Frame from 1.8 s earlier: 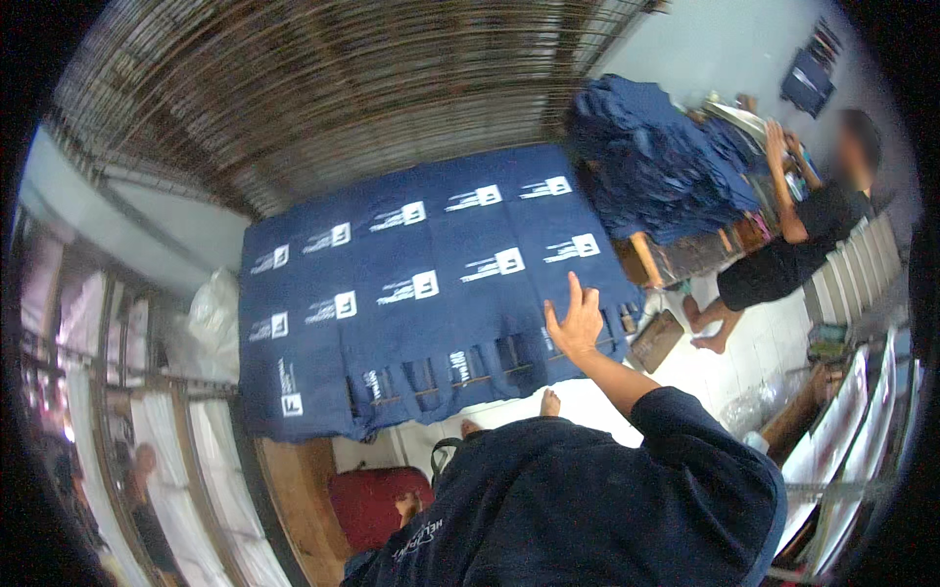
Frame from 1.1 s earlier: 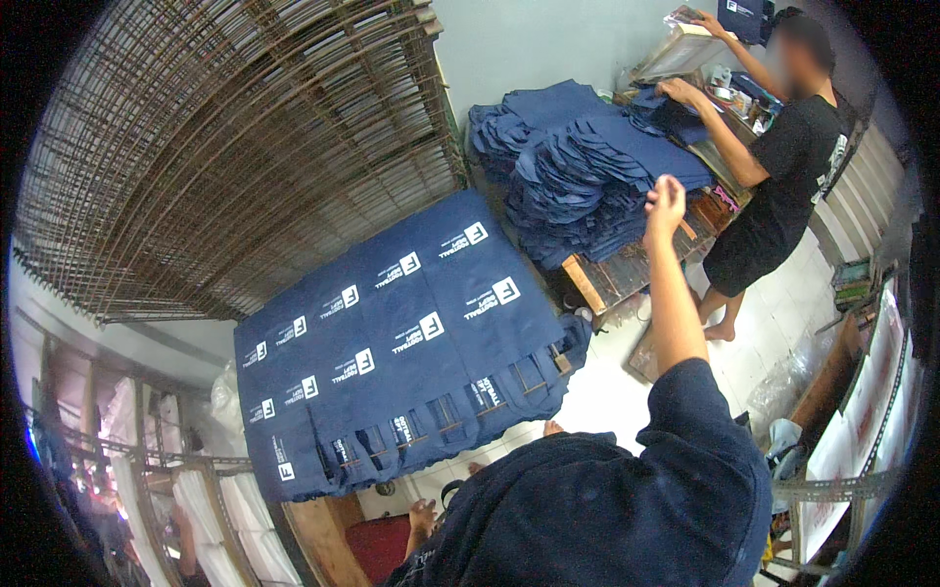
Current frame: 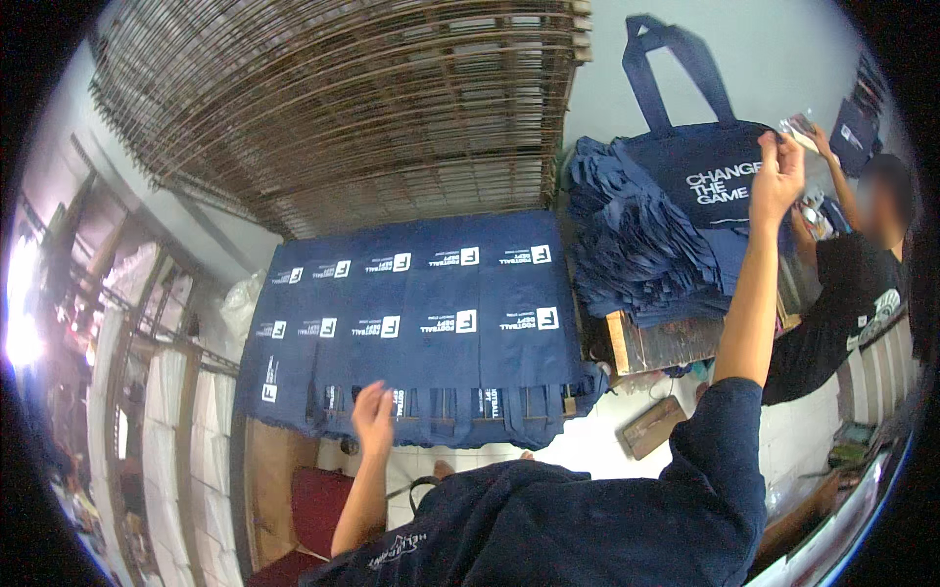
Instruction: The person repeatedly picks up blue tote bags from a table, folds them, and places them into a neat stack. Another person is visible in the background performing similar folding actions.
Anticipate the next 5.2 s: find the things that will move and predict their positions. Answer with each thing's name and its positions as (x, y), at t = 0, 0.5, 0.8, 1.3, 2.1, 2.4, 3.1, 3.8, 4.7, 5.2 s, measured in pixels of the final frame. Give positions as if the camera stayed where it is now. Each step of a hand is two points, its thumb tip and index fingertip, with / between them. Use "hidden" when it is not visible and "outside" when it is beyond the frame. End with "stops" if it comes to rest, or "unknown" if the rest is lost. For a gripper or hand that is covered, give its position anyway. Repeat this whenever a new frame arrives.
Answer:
navy printed tote bag: (705, 176) (601, 312) (432, 303) (341, 361) (335, 385) stops
left hand: (390, 394)/(382, 384) (447, 292)/(516, 286) (337, 292)/(373, 276) (272, 346)/(287, 338) (308, 410)/(286, 410) (307, 411)/(286, 411) (307, 411)/(286, 410) (346, 481)/(339, 485) (376, 490)/(369, 486) (380, 469)/(371, 463)
right hand: (769, 135)/(772, 133) (722, 204)/(713, 180) (638, 360)/(596, 333) (472, 368)/(475, 349) (434, 363)/(438, 349) (437, 365)/(444, 352) (441, 369)/(442, 357) (581, 325)/(590, 316) (716, 260)/(724, 248) (692, 236)/(695, 225)

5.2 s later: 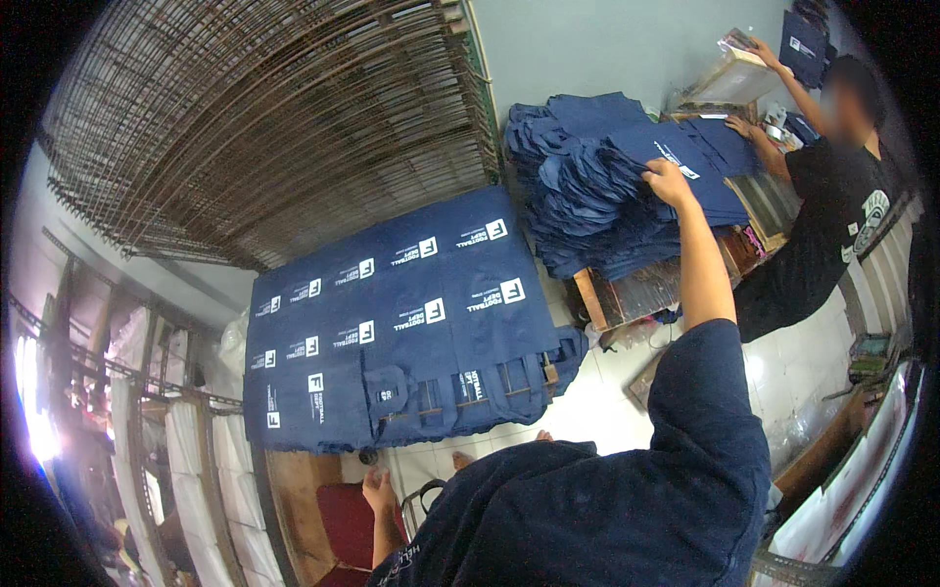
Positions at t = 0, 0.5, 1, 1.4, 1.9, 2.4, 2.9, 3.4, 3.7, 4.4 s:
navy printed tote bag: (668, 157) (639, 149) (514, 403) (358, 374) (386, 393) (388, 389) (390, 388) (382, 391) stops
left hand: (387, 470)/(378, 465) (450, 366)/(464, 358) (482, 322)/(510, 324) (327, 381)/(325, 365) (349, 422)/(340, 415) (350, 423)/(341, 416) (351, 425)/(342, 417) (342, 442)/(322, 435) (371, 481)/(367, 485) (410, 509)/(402, 513)
right hand: (643, 177)/(645, 166) (665, 54)/(642, 48) (688, 375)/(711, 286) (492, 296)/(504, 305) (498, 348)/(489, 341) (496, 338)/(488, 330) (500, 338)/(494, 330) (508, 333)/(512, 316) (649, 252)/(664, 241) (674, 186)/(669, 175)

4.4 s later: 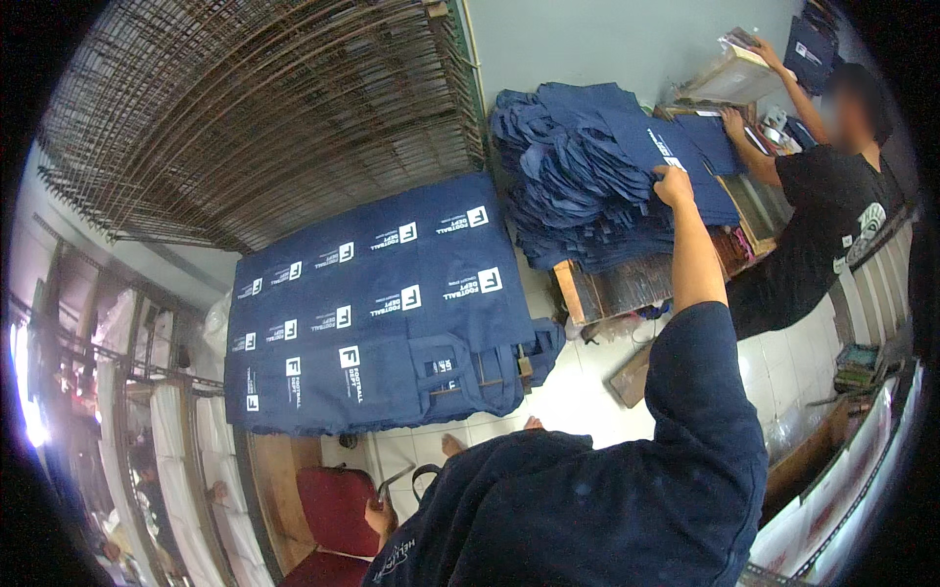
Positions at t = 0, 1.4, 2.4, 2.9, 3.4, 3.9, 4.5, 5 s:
navy printed tote bag: (651, 147) (547, 275) (414, 333) (428, 366) (431, 366) stops
left hand: (383, 497)/(376, 500) (385, 301)/(444, 284) (357, 373)/(346, 338) (388, 398)/(381, 387) (389, 400)/(382, 389) (387, 401)/(379, 390) (278, 178)/(283, 168) (233, 68)/(243, 89)
right hand: (661, 182)/(657, 171) (676, 46)/(633, 9) (552, 334)/(548, 318) (549, 339)/(553, 340) (552, 345)/(566, 337) (553, 350)/(563, 345) (692, 261)/(687, 259) (674, 159)/(663, 162)

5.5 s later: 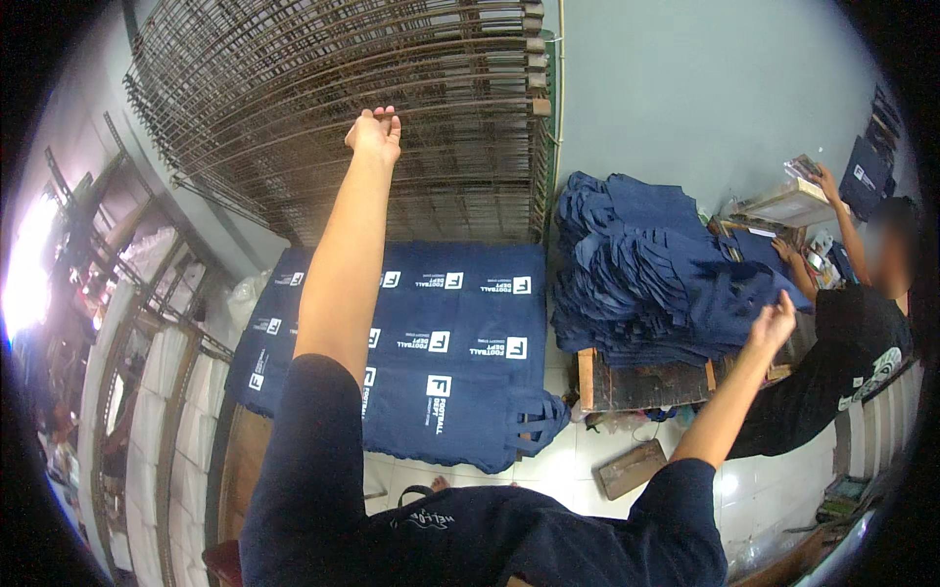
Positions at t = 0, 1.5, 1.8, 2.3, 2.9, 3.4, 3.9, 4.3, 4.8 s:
navy printed tote bag: (739, 298) (309, 383) (285, 329) (242, 263) (287, 279) stops
wire drying rack shelf: (367, 154) (399, 340) stops
left hand: (365, 109)/(370, 109) (317, 375)/(330, 365) (252, 279)/(257, 273) (237, 276)/(236, 275) (293, 306)/(291, 312) (298, 306)/(297, 312) (307, 322)/(303, 314) (285, 318)/(276, 321) (376, 405)/(367, 401)
right hand: (783, 292)/(782, 292) (347, 397)/(370, 359) (323, 392)/(327, 361) (455, 420)/(469, 417) (464, 441)/(474, 439) (462, 435)/(471, 433) (474, 438)/(482, 436) (613, 390)/(619, 386) (685, 289)/(693, 303)

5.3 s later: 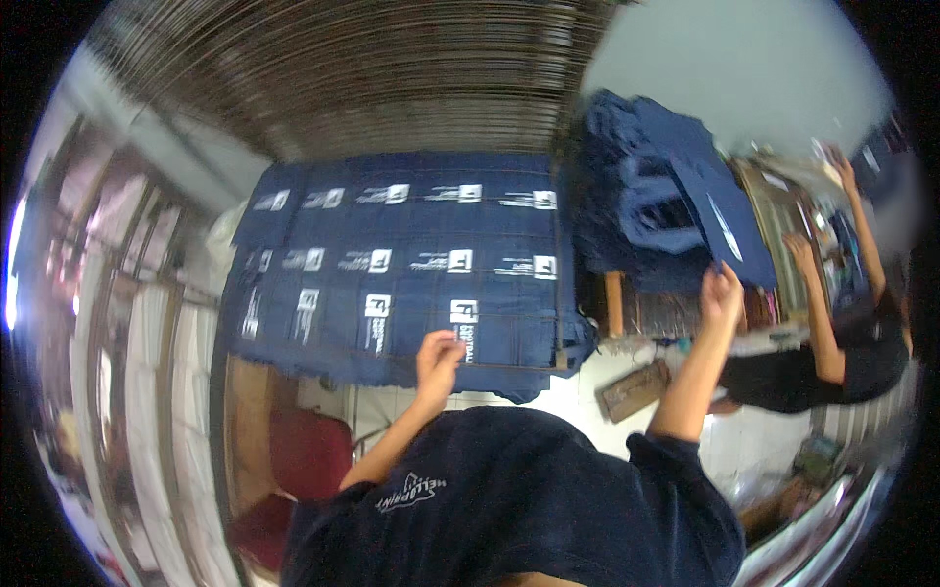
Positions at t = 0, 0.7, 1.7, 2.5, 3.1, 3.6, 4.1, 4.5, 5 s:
navy printed tote bag: (715, 220) (433, 302) (312, 209) (332, 204) (331, 203) (323, 200) stops
left hand: (465, 345)/(457, 336) (404, 325)/(465, 359) (287, 264)/(278, 242) (275, 362)/(260, 354) (293, 404)/(281, 398) (296, 418)/(284, 414) (360, 415)/(356, 411) (372, 404)/(365, 400) (397, 420)/(386, 412)
right hand: (727, 265)/(724, 262) (476, 257)/(506, 210) (375, 251)/(387, 212) (360, 226)/(375, 203) (359, 220)/(376, 200) (448, 240)/(459, 227) (630, 396)/(644, 398) (590, 437)/(597, 438) (609, 401)/(618, 395)

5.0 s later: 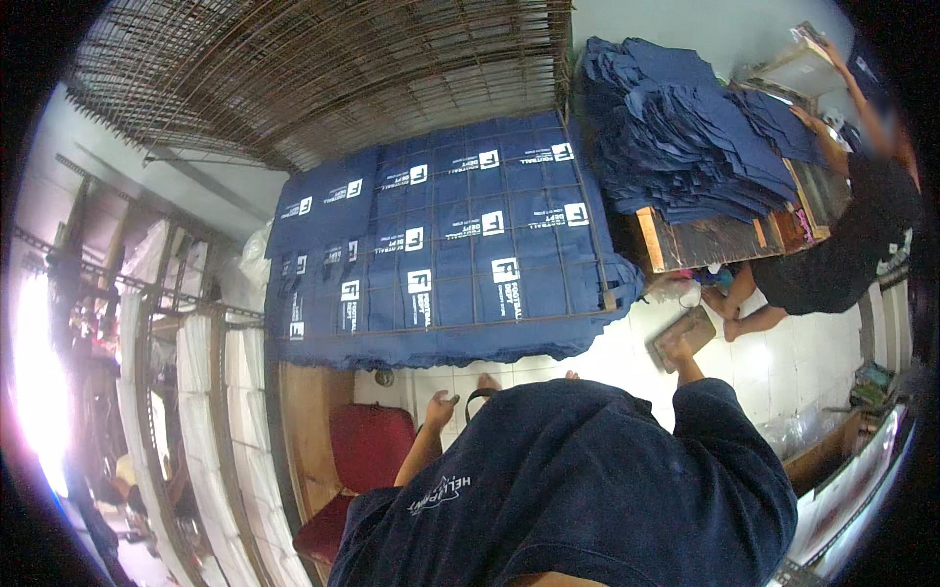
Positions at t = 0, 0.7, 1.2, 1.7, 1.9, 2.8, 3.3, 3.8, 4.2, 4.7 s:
left hand: (457, 399)/(445, 394) (475, 406)/(460, 399) (478, 410)/(462, 405) (485, 413)/(470, 411) (486, 414)/(471, 411) (489, 410)/(471, 404) (491, 411)/(475, 407) (485, 412)/(469, 404) (481, 410)/(470, 403) (461, 430)/(447, 424)
right hand: (662, 341)/(670, 334) (659, 355)/(664, 346) (645, 401)/(645, 394) (643, 336)/(646, 326) (646, 343)/(648, 332) (655, 338)/(658, 327) (662, 352)/(663, 350) (651, 328)/(661, 326) (761, 210)/(751, 209) (726, 115)/(718, 118)

